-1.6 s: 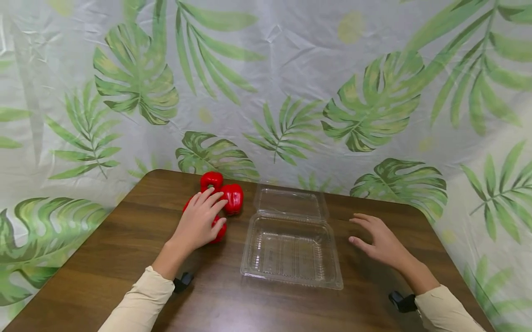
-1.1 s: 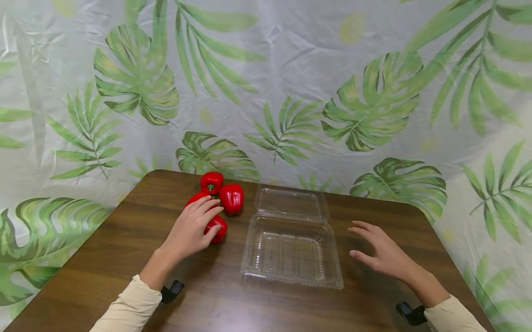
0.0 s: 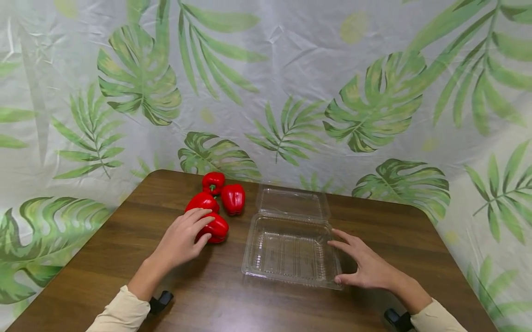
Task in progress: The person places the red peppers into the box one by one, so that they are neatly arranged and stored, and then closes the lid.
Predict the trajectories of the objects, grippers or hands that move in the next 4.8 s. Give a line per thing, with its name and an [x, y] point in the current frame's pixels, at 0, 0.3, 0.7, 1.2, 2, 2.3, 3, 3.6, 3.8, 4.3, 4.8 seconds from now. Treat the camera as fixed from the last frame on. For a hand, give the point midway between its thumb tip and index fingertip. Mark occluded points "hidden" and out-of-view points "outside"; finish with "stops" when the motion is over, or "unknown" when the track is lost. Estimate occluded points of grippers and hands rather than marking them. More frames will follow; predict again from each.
left hand: [216, 225] [210, 221] [213, 217] [217, 222] [222, 232] [220, 234] [218, 236] [218, 235] [218, 235] [221, 232] [229, 225]

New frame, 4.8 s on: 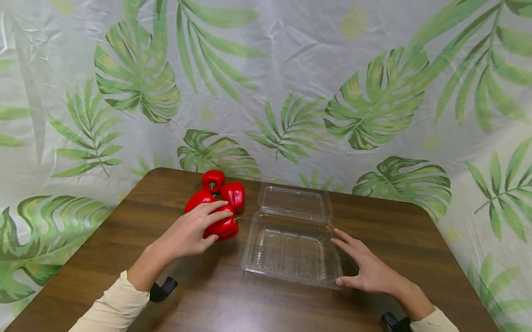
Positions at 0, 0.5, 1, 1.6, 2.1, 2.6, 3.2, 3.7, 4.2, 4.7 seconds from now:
red bell pepper: [220, 224] [233, 221] [251, 222] [268, 227] [278, 234] [283, 238] [287, 240] [289, 241] [294, 240] [298, 241]
left hand: [229, 224] [243, 222] [261, 224] [278, 228] [287, 234] [292, 238] [297, 238] [297, 238] [300, 238] [305, 240]

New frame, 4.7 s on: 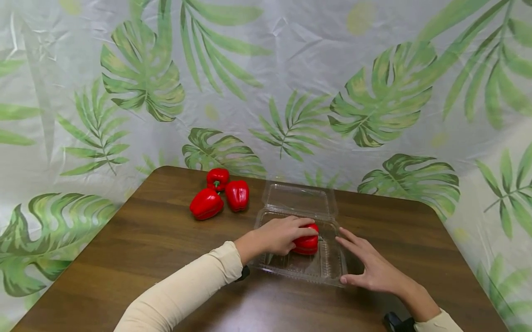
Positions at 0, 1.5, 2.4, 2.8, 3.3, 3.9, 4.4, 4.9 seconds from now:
red bell pepper: [303, 239] [315, 239] stops
left hand: [309, 239] [320, 240] [312, 228] [293, 221] [274, 215] [254, 209] [218, 192] [214, 199]

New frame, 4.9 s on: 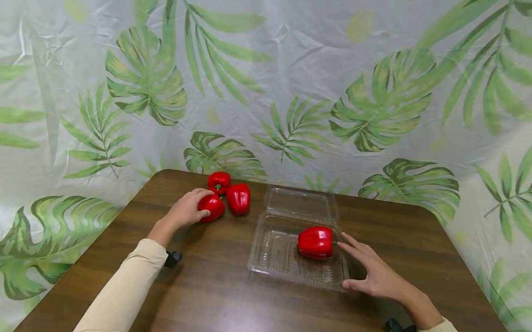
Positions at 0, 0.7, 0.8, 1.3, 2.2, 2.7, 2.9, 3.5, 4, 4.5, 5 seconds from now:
red bell pepper: [209, 207] [208, 209] [209, 210] [208, 210] [208, 211] [208, 211] [209, 212] [225, 211] [237, 216] [254, 226] [275, 242]

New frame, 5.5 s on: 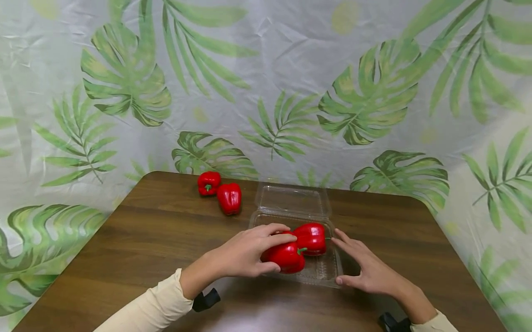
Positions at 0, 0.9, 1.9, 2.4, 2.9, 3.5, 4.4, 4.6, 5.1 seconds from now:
red bell pepper: [283, 253] [275, 242] [271, 236] stops
left hand: [291, 253] [283, 242] [281, 236] [281, 233] [281, 233] [278, 231] [262, 220] [256, 217] [240, 203]

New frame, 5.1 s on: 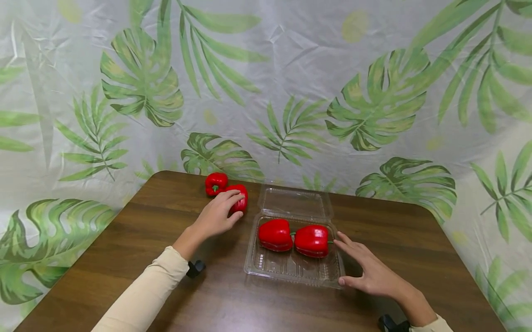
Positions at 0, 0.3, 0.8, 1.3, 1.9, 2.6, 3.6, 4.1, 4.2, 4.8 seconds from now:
red bell pepper: [237, 199] [237, 199] [237, 200] [237, 200] [235, 207] [232, 209] [233, 209] [232, 211] stops
left hand: [247, 204] [241, 195] [242, 189] [244, 197] [245, 205] [242, 206] [243, 207] [241, 208] [241, 208] [237, 209]

